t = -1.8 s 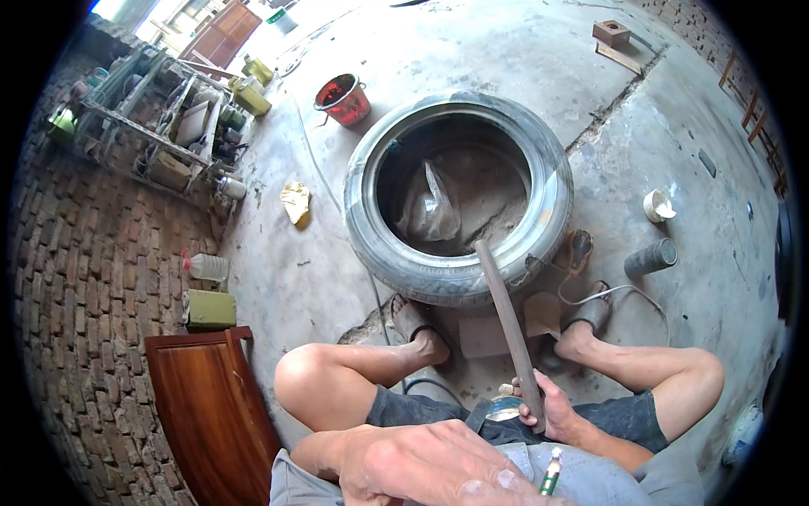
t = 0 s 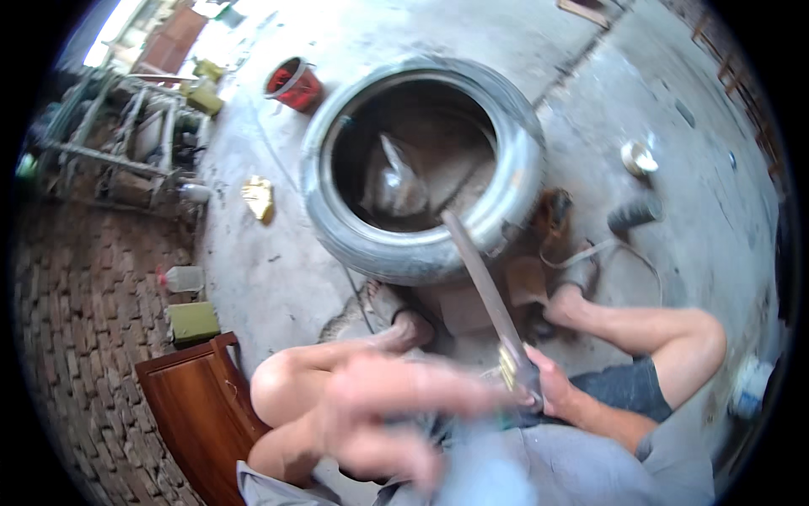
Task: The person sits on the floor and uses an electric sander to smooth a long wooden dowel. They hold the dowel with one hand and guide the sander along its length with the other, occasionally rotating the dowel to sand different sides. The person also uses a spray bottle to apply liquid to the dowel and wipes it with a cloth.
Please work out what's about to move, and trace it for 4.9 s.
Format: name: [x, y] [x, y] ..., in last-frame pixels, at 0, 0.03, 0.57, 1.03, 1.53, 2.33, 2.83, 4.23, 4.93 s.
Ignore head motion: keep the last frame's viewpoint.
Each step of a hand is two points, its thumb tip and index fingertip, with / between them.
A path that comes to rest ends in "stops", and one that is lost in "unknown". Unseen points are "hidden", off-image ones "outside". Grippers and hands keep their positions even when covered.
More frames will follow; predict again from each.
cigarette: [508, 369] [468, 308] [316, 271] [297, 219] hidden hidden hidden hidden hidden
long wooden dowel: [490, 304] [493, 308] [486, 297] [477, 284] [473, 275] [476, 274] [462, 267] hidden hidden
yellow electric sander: [554, 213] [554, 213] [554, 213] [554, 213] [554, 213] [554, 213] [554, 213] [559, 202] [529, 259]
left hand: [445, 402]/[479, 370] [435, 359]/[459, 336] [312, 276]/[313, 276] [294, 223]/[296, 226] [281, 120]/[281, 121] [358, 266]/[360, 263] [399, 291]/[397, 289] [446, 334]/[440, 338] [477, 310]/[476, 304]
right hand: [526, 344]/[503, 363] [528, 343]/[505, 362] [522, 337]/[500, 363] [518, 319]/[497, 344] [529, 302]/[506, 327] [497, 329]/[502, 339] [457, 332]/[469, 340] [563, 201]/[557, 213] [592, 271]/[558, 294]

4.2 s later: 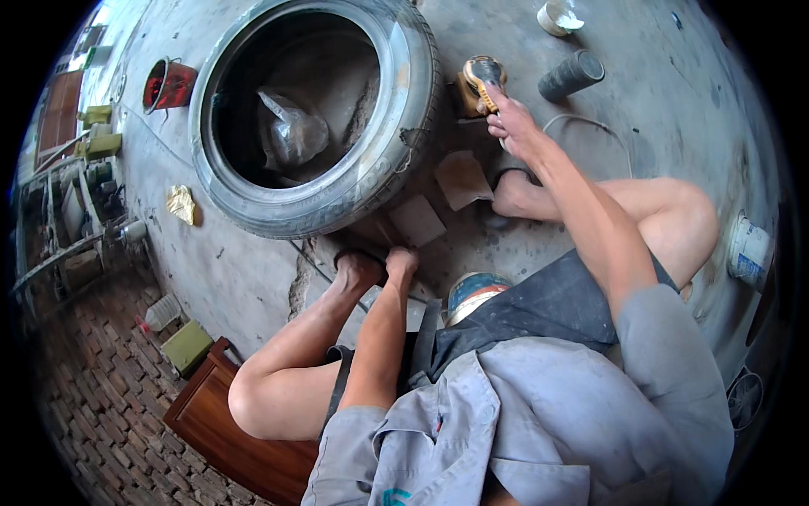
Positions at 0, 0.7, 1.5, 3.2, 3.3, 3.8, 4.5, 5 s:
yellow electric sander: [480, 86] [442, 168] [432, 301] [479, 361] [478, 360] [480, 347] [478, 354] [476, 353]
blue-backed sandpaper sheet: [417, 221] [419, 224] [422, 227] [488, 283] [487, 282] [480, 277] [465, 281] [469, 272]
folded white sandpaper sheet: hidden [393, 188] [393, 268] [457, 331] [457, 329] [458, 311] [450, 316] [433, 313]
left hand: [411, 251]/[406, 256] [431, 219]/[428, 212] [348, 280]/[390, 257] [461, 367]/[449, 297] [453, 361]/[448, 293] [444, 331]/[448, 291] [449, 319]/[455, 286] [445, 314]/[452, 284]
right hand: [485, 83]/[482, 98] [529, 163]/[495, 196] [473, 360]/[454, 330] [498, 350]/[538, 354] [500, 347]/[541, 353] [542, 296]/[548, 293] [501, 313]/[493, 306] [472, 326]/[465, 314]

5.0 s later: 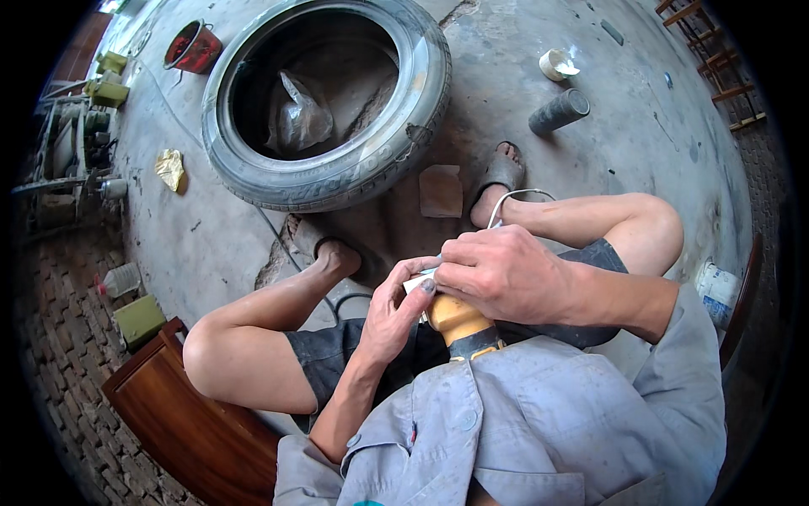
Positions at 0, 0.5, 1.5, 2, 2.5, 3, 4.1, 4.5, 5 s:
yellow electric sander: [460, 319] [453, 308] [472, 336] [474, 347] [446, 318] [459, 312] [462, 301] stops
blue-backed sandpaper sheet: [452, 254] [455, 247] [481, 176] [453, 181] [463, 191] [488, 154] [442, 201] [449, 205] [455, 193]
folded white sandpaper sheet: [418, 281] [438, 272] [464, 303] [467, 313] [428, 264] [444, 241] [412, 237] [401, 236] [405, 235]
left hand: [429, 284]/[436, 262] [414, 283]/[425, 265] [446, 333]/[412, 248] [434, 354]/[432, 302] [391, 269]/[382, 270] [419, 262]/[445, 268] [412, 253]/[439, 261] [405, 253]/[438, 267] [404, 251]/[440, 261]
right hand: [457, 290]/[453, 276] [498, 169]/[492, 170] [515, 205]/[519, 226] [481, 221]/[462, 233] [474, 221]/[470, 235] [490, 202]/[489, 208] [483, 232]/[500, 243] [484, 234]/[509, 246] [490, 226]/[508, 241]

